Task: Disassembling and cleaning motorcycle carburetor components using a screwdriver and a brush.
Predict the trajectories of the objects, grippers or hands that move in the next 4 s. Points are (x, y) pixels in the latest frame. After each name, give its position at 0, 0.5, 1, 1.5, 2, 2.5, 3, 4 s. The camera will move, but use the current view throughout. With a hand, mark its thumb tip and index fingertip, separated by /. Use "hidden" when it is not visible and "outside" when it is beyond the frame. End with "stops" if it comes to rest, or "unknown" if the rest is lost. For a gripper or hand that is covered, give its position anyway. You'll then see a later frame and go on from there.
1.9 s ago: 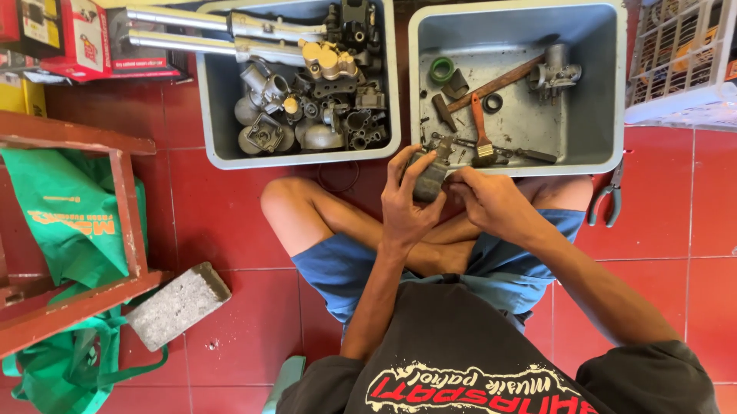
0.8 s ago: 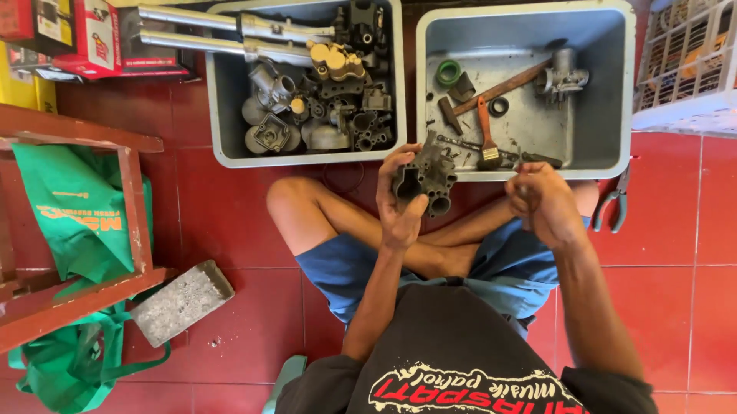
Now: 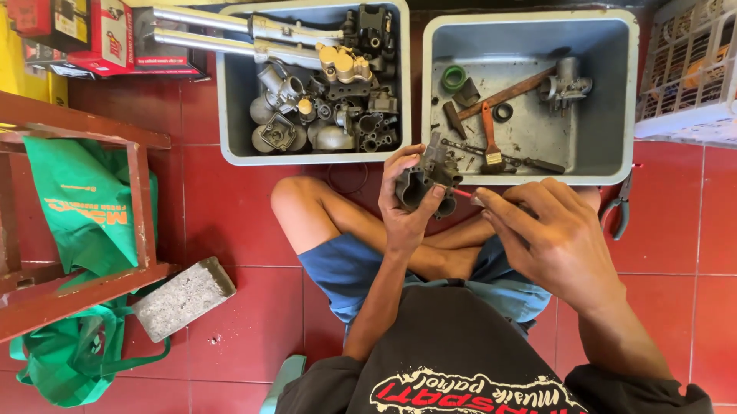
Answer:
dark metal carburetor body: (428, 182) (426, 182) (429, 180) (431, 183) (438, 186) (440, 186) (444, 189) (444, 194)
small red screwdriver: (463, 193) (458, 194) (459, 192) (462, 193) (471, 200) stops
left hand: (444, 191)/(419, 159) (440, 194)/(416, 161) (444, 198)/(428, 165) (453, 195)/(441, 158) (456, 196)/(455, 165) (460, 194)/(459, 167) (463, 198)/(465, 171) (460, 203)/(466, 175)
right hand: (494, 212)/(479, 193) (486, 212)/(476, 193) (484, 199)/(485, 187) (482, 199)/(471, 182) (488, 192)/(482, 219) (488, 202)/(481, 199) (487, 186)/(501, 219) (474, 204)/(489, 237)

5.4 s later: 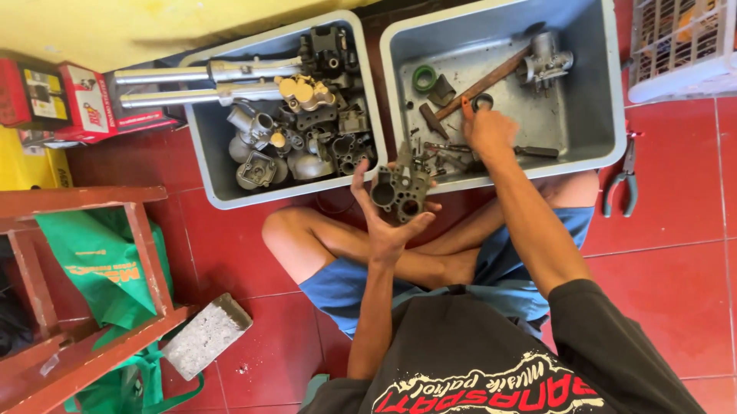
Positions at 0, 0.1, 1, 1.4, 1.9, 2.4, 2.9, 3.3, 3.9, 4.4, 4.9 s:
dark metal carburetor body: (402, 190) (404, 196) (407, 208) (419, 207) (407, 198) (392, 195) (392, 200) (418, 210) (424, 220) (419, 225) (418, 210)
orange-handled paintbrush: (468, 110) (473, 113) (458, 248) (469, 265) (493, 253) (479, 237) (478, 259) (538, 218) (481, 247) (560, 231) (477, 262)
left hand: (428, 217)/(361, 162) (436, 219)/(375, 164) (448, 227)/(394, 181) (456, 224)/(399, 179) (403, 219)/(384, 164) (356, 199)/(390, 170) (353, 205)/(394, 164) (456, 235)/(395, 181) (461, 240)/(412, 190) (460, 256)/(403, 197) (458, 235)/(403, 181)
right hand: (469, 125)/(489, 109) (468, 133)/(488, 115) (425, 225)/(428, 221) (440, 246)/(442, 250) (461, 235)/(482, 245) (454, 221)/(462, 255) (447, 241)/(454, 266) (516, 195)/(534, 196) (456, 235)/(447, 214) (536, 225)/(531, 201) (435, 242)/(435, 235)

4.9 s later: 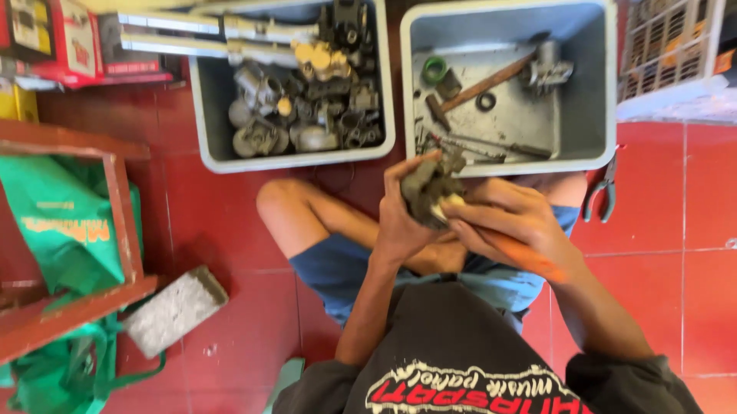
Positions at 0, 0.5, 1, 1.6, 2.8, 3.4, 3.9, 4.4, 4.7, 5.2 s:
dark metal carburetor body: (431, 190) (421, 174) (433, 203) (457, 247) (440, 134) (289, 196) (346, 181) (403, 192) (408, 195) (411, 200)
orange-handled paintbrush: (497, 241) (470, 229) (474, 247) (470, 239) (484, 117) (497, 118) stops
domed metal carburetor cap: hidden hidden hidden hidden hidden hidden (431, 145) (474, 171) (465, 181) (492, 166)
left hand: (468, 219)/(419, 159) (441, 202)/(391, 140) (446, 218)/(436, 172) (471, 280)/(471, 222) (463, 151)/(433, 114) (313, 194)/(270, 180) (384, 198)/(343, 156) (434, 201)/(391, 156) (438, 207)/(399, 161) (442, 212)/(403, 164)
right hand: (453, 219)/(453, 213) (426, 198)/(431, 185) (442, 218)/(444, 206) (474, 240)/(477, 243) (475, 114)/(462, 109) (311, 136)/(324, 114) (450, 128)/(417, 123) (477, 182)/(470, 152) (461, 203)/(468, 147) (511, 170)/(502, 139)

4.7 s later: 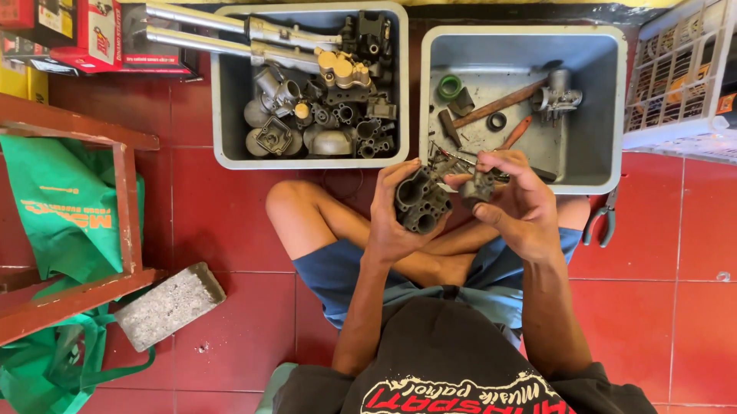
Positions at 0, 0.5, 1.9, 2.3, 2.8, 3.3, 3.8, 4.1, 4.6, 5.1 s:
dark metal carburetor body: (423, 199) (425, 203) (425, 204) (422, 214) (417, 221) (419, 232) (431, 219) (446, 209) (440, 187) (437, 132)
domed metal carburetor cap: (479, 189) (505, 177) (442, 167) (425, 189) (417, 198) (417, 211) (436, 195) (450, 187) (422, 176) (417, 126)
left hand: (450, 213)/(417, 165) (455, 218)/(421, 167) (454, 218)/(425, 165) (454, 229)/(408, 152) (442, 245)/(422, 179) (442, 265)/(425, 188) (462, 238)/(439, 167) (437, 210)/(440, 164) (417, 193)/(419, 158) (420, 142)/(425, 104)
right hand: (473, 210)/(485, 157) (523, 182)/(516, 153) (434, 177)/(446, 154) (402, 209)/(450, 176) (465, 194)/(449, 158) (439, 219)/(444, 200) (454, 191)/(448, 170) (457, 183)/(451, 177) (483, 184)/(478, 149) (517, 168)/(521, 163)

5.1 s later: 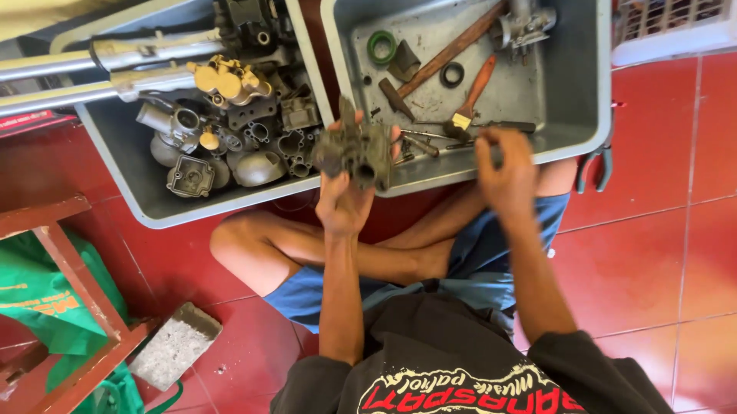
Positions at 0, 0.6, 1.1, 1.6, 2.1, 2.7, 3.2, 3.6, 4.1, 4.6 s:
dark metal carburetor body: (362, 153) (358, 89) (364, 91) (365, 88) (375, 131) (428, 237) (404, 243) (396, 210) (374, 139) (367, 130)
domed metal carburetor cap: (335, 153) (350, 103) (355, 97) (356, 93) (356, 137) (417, 228) (411, 231) (380, 199) (365, 145) (361, 142)
black-handled screwdriver: (495, 125) (507, 109) (482, 129) stops
small metal screw: hidden hidden hidden hidden hidden (436, 262) (424, 279) hidden hidden hidden
left hand: (345, 173)/(337, 122) (372, 115)/(329, 80) (373, 108)/(330, 79) (376, 104)/(334, 76) (383, 144)/(341, 114) (431, 248)/(398, 209) (427, 260)/(400, 221) (386, 248)/(367, 170) (385, 154)/(352, 118) (376, 146)/(342, 116)
right hand: (476, 142)/(480, 134) (445, 110)/(443, 107) (411, 138)/(411, 138) (415, 129)/(413, 125) (456, 140)/(460, 139) (446, 263)/(455, 259) (432, 273)/(434, 275) (511, 167)/(525, 168) (463, 163)/(462, 160) (431, 150)/(431, 150)

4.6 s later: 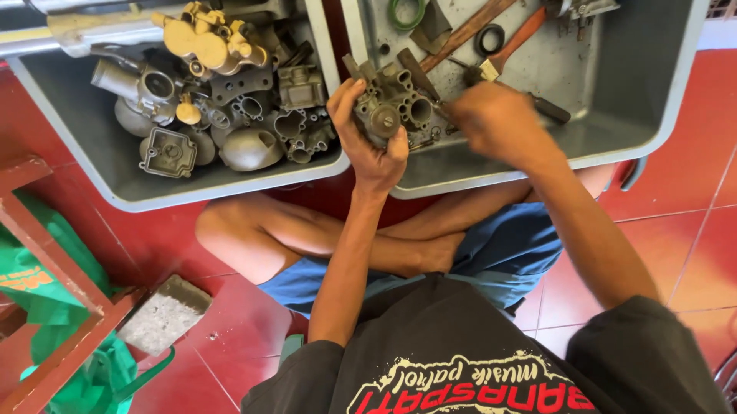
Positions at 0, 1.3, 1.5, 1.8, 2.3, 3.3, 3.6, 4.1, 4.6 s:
dark metal carburetor body: (391, 103) (403, 95) (403, 94) (397, 91) (401, 88) stops
orange-handled paintbrush: (506, 51) (506, 51) (506, 51) (506, 51) (506, 51) (522, 36) (516, 45) (504, 58) (504, 58)
domed metal carburetor cap: (383, 118) (400, 102) (399, 101) (390, 97) (391, 92) (395, 86) (392, 90) (398, 91) (405, 95)
left hand: (401, 124)/(361, 82) (415, 115)/(374, 73) (413, 114)/(373, 74) (404, 113)/(366, 72) (408, 108)/(368, 70) (410, 102)/(375, 65) (405, 104)/(372, 68) (411, 106)/(371, 65) (419, 109)/(376, 69)
right hand: (463, 121)/(464, 121) (426, 117)/(448, 116) (427, 109)/(442, 107) (434, 100)/(445, 91) (434, 127)/(445, 122) (472, 74)/(487, 9) (431, 91)/(452, 77) (431, 111)/(443, 103) (410, 124)/(408, 106)

